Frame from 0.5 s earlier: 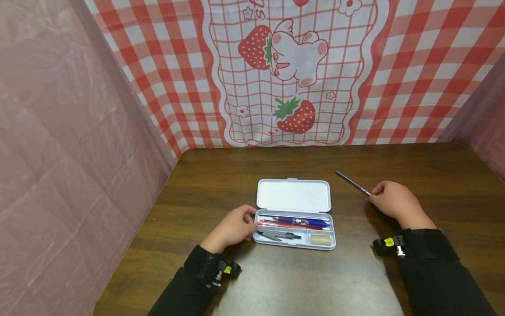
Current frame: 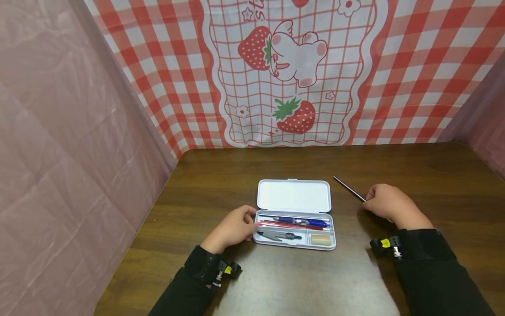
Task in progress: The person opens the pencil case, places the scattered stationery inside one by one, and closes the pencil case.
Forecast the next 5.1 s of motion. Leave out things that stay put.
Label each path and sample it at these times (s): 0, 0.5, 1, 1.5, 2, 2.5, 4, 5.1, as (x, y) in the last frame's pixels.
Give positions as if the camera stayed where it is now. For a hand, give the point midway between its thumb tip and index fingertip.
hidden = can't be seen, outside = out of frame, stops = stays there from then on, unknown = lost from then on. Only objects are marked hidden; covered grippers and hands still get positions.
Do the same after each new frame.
thin dark pencil: (353, 192) (344, 187) (327, 190) (306, 201) (289, 218) (289, 222) stops
right hand: (370, 204) (360, 198) (345, 202) (325, 210) (309, 222) (304, 223) (326, 187) (322, 185)

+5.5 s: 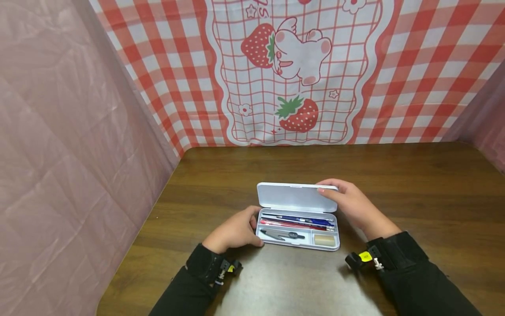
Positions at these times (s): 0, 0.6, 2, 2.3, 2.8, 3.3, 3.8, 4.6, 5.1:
left hand: (268, 227) (268, 226) (267, 229) (267, 229) (266, 228) (266, 227) (267, 227) (269, 227) (278, 223)
right hand: (320, 188) (318, 193) (307, 236) (310, 240) (309, 242) (308, 243) (308, 243) (322, 233) (324, 232)

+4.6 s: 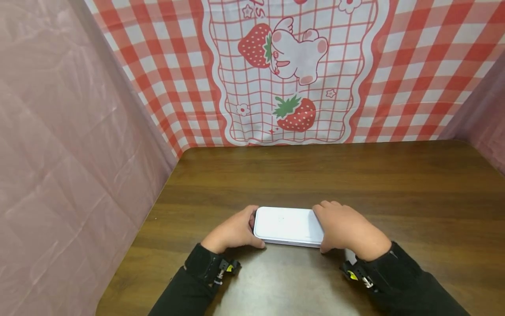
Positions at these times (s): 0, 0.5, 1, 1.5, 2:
white plastic pencil case: (295, 226) (296, 226) (296, 211) (297, 198) (298, 198)
left hand: (267, 226) (276, 223) (277, 210) (278, 197) (278, 197)
right hand: (321, 232) (322, 230) (320, 210) (324, 200) (324, 200)

